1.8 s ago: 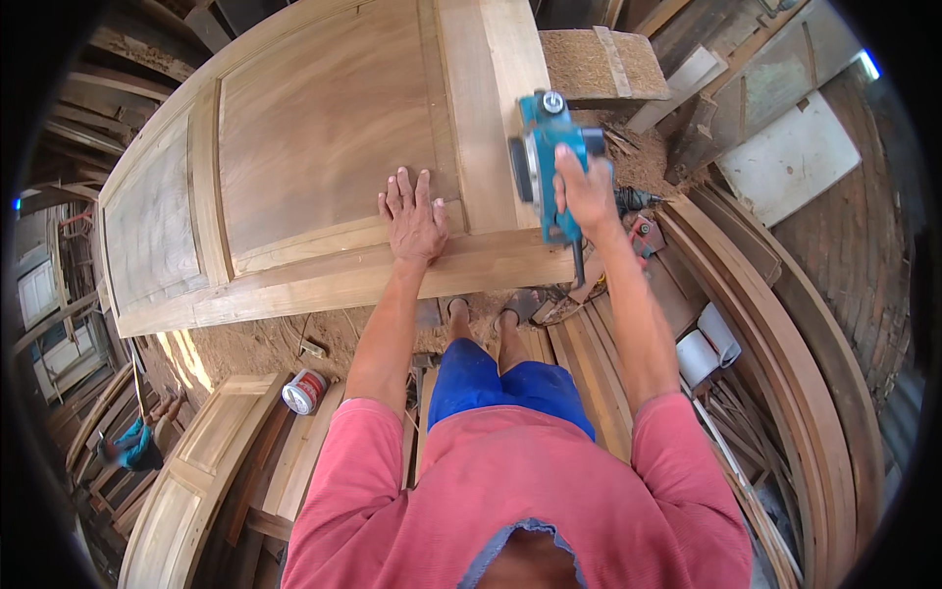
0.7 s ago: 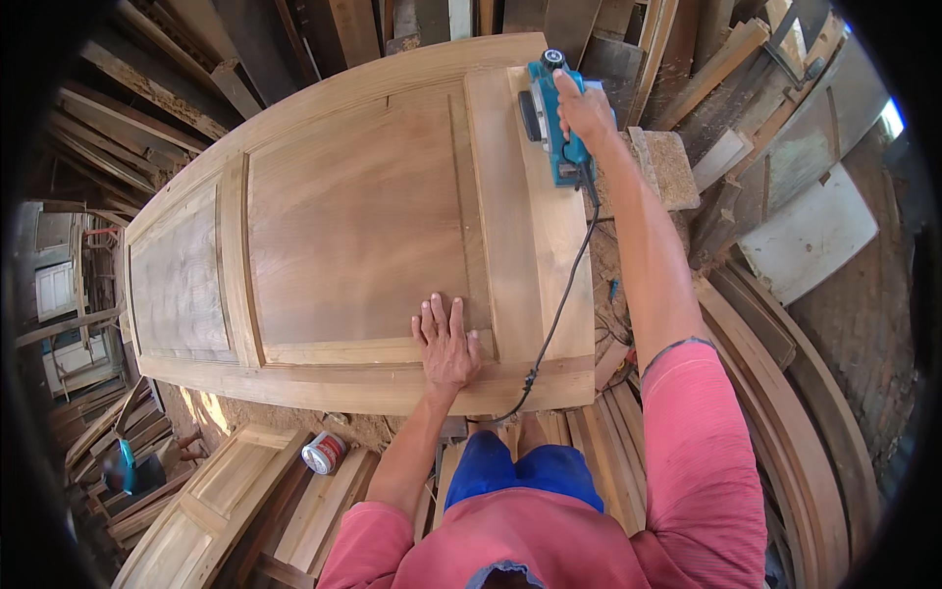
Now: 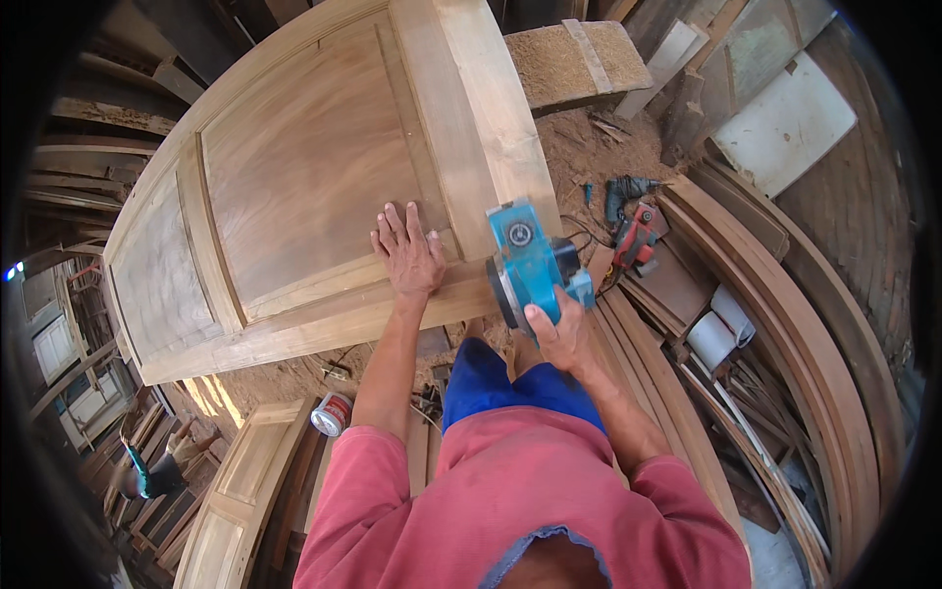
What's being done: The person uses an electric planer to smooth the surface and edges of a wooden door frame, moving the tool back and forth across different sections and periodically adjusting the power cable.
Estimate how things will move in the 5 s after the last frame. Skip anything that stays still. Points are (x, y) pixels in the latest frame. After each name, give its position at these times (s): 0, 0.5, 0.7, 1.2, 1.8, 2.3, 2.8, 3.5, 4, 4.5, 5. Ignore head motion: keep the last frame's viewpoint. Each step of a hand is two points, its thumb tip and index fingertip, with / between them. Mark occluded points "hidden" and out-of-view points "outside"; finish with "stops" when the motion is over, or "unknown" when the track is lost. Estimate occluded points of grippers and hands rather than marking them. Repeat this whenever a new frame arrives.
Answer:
teal electric planer: (533, 272) (503, 185) (521, 133) (588, 241) (559, 239) (512, 63) (541, 274) (509, 150) (462, 32) outside (472, 68)
black power cable: (535, 285) (554, 312) (544, 300) (585, 361) (547, 337) (532, 284) (533, 289) (534, 298) (495, 257) (472, 203) (463, 293)
left hand: (431, 235)/(407, 205) (434, 232)/(410, 203) (450, 230)/(416, 200) (509, 211)/(469, 168) (429, 187)/(394, 162) (432, 182)/(401, 156) unknown
right hand: (528, 301)/(536, 293) (494, 182)/(506, 191) (504, 112)/(512, 133) (600, 254)/(586, 262) (563, 267)/(565, 269) (495, 18)/(502, 45) (544, 306)/(545, 304) (502, 142)/(507, 162) outside/(464, 25) outside (459, 36)/(471, 60)

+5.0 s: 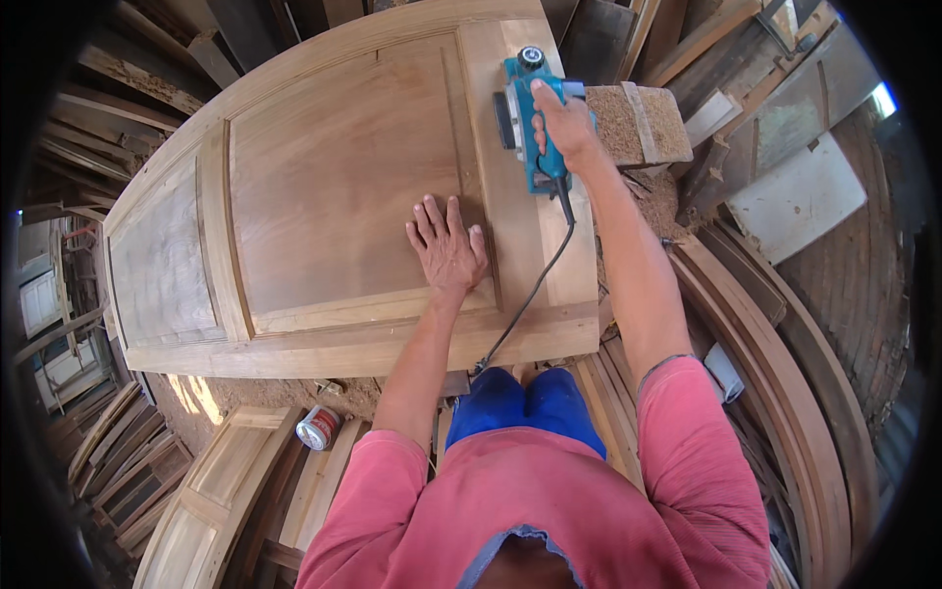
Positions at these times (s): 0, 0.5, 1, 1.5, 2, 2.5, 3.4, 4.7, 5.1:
teal electric planer: (536, 121) (555, 336) (524, 179) (497, 55) (490, 37) (500, 152) (499, 80) (562, 156) (536, 48)
black power cable: (497, 345) (522, 346) (547, 347) (506, 306) (482, 271) (506, 316) (483, 306) (573, 343) (535, 295)
left hand: (473, 229)/(448, 200) (443, 243)/(415, 216) (447, 253)/(419, 226) (450, 258)/(421, 230) unknown
right hand: (530, 86)/(534, 112) (551, 370)/(553, 362) (520, 175)/(524, 195) (489, 22)/(499, 50) (485, 3)/(492, 27) (503, 159)/(507, 184) (483, 14)/(486, 41) (560, 146)/(558, 170) (533, 13)/(539, 42)

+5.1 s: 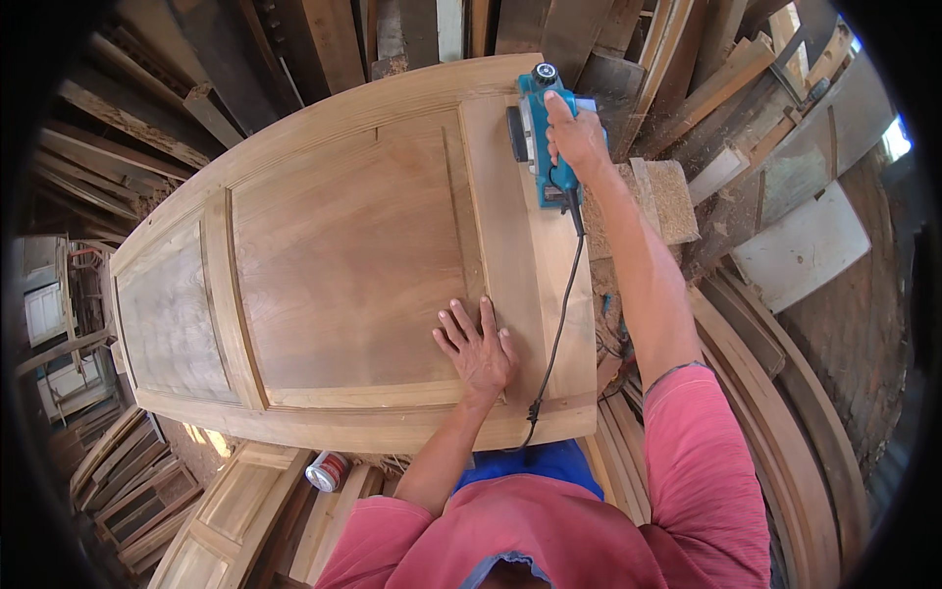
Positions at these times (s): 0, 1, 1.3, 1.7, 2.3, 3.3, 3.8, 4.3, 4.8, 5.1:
teal electric planer: (549, 135) (596, 398) (596, 402) (581, 216) (551, 96) (599, 386) (640, 354) (639, 444) (573, 448) (544, 407)
black power cable: (539, 398) (602, 486) (588, 468) (563, 437) (530, 347) (607, 475) (621, 455) (584, 501) (550, 499) (540, 491)
left hand: (503, 332)/(483, 300) (490, 317)/(470, 284) (490, 318)/(470, 286) (497, 327)/(478, 294) (503, 332)/(481, 300) (487, 317)/(468, 285) (535, 348)/(511, 304) (560, 350)/(546, 310) (397, 394)/(359, 388) (400, 394)/(363, 386)
right hand: (547, 95)/(552, 127) (594, 424)/(589, 417) (593, 432)/(590, 420) (581, 195)/(577, 220) (547, 50)/(553, 76) (594, 425)/(593, 414) (661, 346)/(639, 353) (648, 448)/(632, 449) (573, 472)/(568, 464) (540, 419)/(543, 418)

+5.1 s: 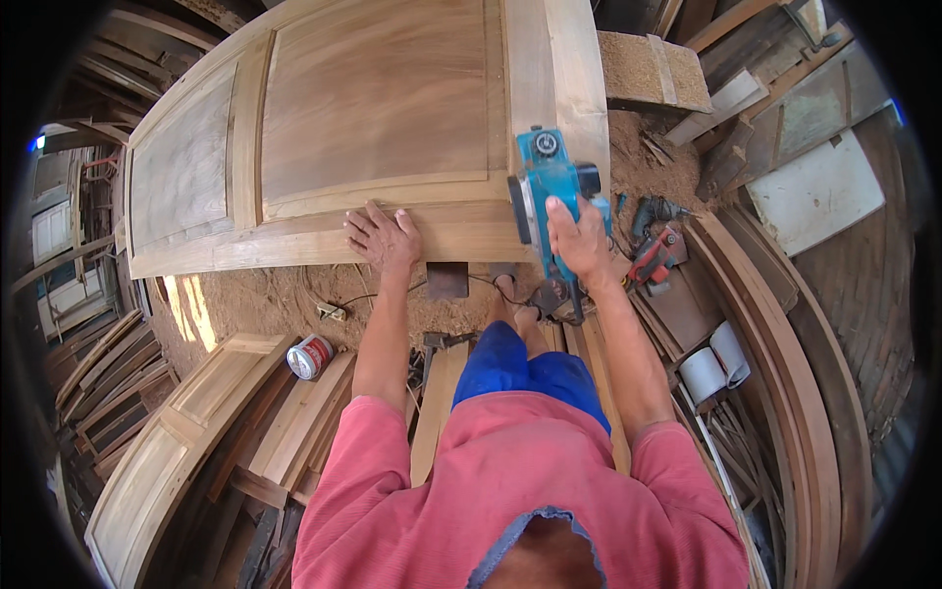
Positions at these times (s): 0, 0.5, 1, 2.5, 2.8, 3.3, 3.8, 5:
teal electric planer: (555, 199) (538, 244) (521, 169) (629, 206) (603, 247) (543, 251) (441, 254) (291, 249)
black power cable: (542, 312) (512, 317) (508, 291) (713, 307) (534, 290) (522, 291) (538, 312) (431, 318)
left hand: (400, 215)/(363, 204) (404, 218)/(368, 207) (413, 212)/(372, 202) (576, 262)/(566, 224) (584, 336)/(577, 315) (618, 292)/(618, 273) (554, 320)/(547, 311) (478, 353)/(468, 350)
right hand: (550, 203)/(552, 221) (546, 255)/(547, 266) (534, 150)/(526, 161) (641, 211)/(643, 225) (631, 285)/(639, 275) (575, 281)/(585, 262) (454, 275)/(481, 259) (266, 263)/(303, 248)

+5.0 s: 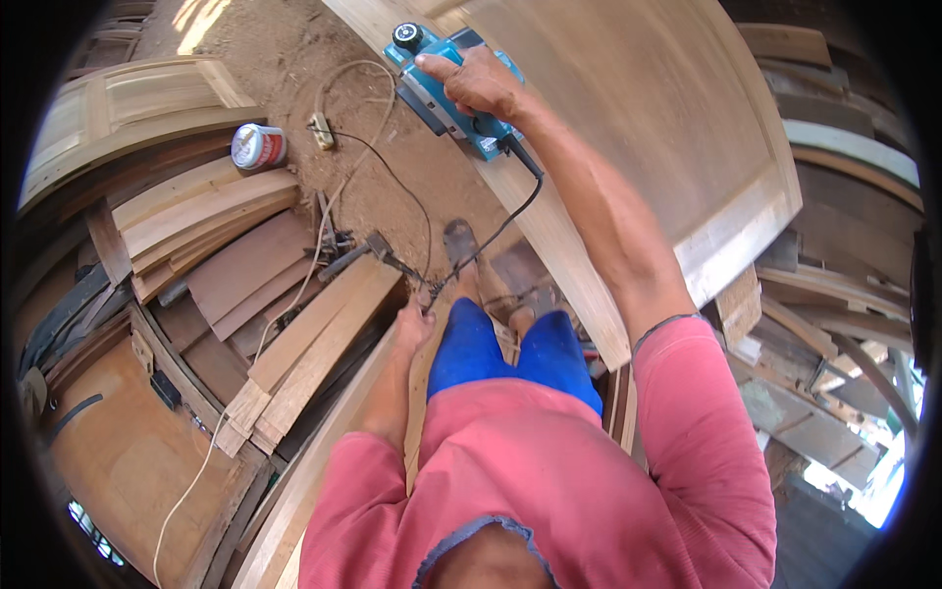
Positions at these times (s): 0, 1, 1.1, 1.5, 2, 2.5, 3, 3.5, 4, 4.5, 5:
teal electric planer: (450, 88) (622, 323) (608, 293) (545, 165) (629, 321) (611, 291) (512, 138) (398, 10) outside (518, 200) (383, 54)
black power cable: (456, 269) (540, 349) (534, 344) (483, 318) (538, 352) (523, 333) (452, 277) (396, 208) (376, 175) (454, 279) (412, 231)
left hand: (430, 311)/(422, 300) (500, 338)/(502, 319) (480, 334)/(479, 313) (442, 334)/(433, 318) (492, 335)/(487, 314) (481, 320)/(473, 300) (427, 293)/(416, 280) (397, 256)/(387, 244) (396, 251)/(389, 245) (432, 294)/(421, 287) (422, 270)/(416, 262)
right hand: (413, 66)/(455, 99) (626, 360)/(632, 352) (610, 329)/(618, 323) (514, 153)/(540, 175) (634, 357)/(637, 342) (613, 324)/(621, 318) (498, 136)/(518, 149) outside/(408, 18) outside (523, 231)/(529, 228) (374, 51)/(395, 69)

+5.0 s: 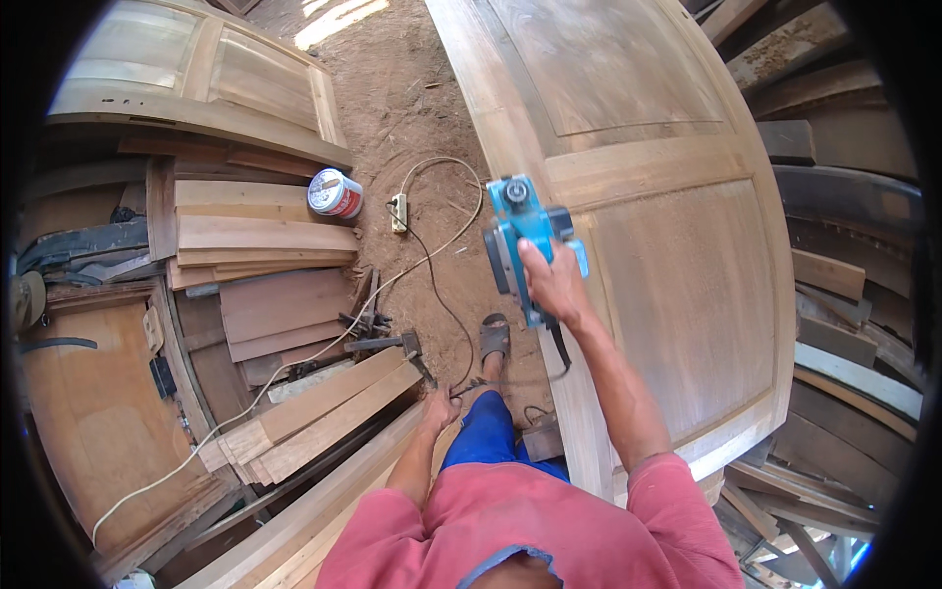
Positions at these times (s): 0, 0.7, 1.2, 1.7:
teal electric planer: (530, 246) (478, 94) (582, 357) (540, 213)
black power cable: (474, 383) (458, 304) (490, 407) (477, 372)
left hand: (457, 398)/(453, 386) (454, 372)/(447, 361) (456, 415)/(448, 402) (466, 384)/(453, 367)
right hand: (526, 244)/(531, 261) (465, 62)/(475, 89) (576, 389)/(579, 378) (532, 207)/(536, 220)

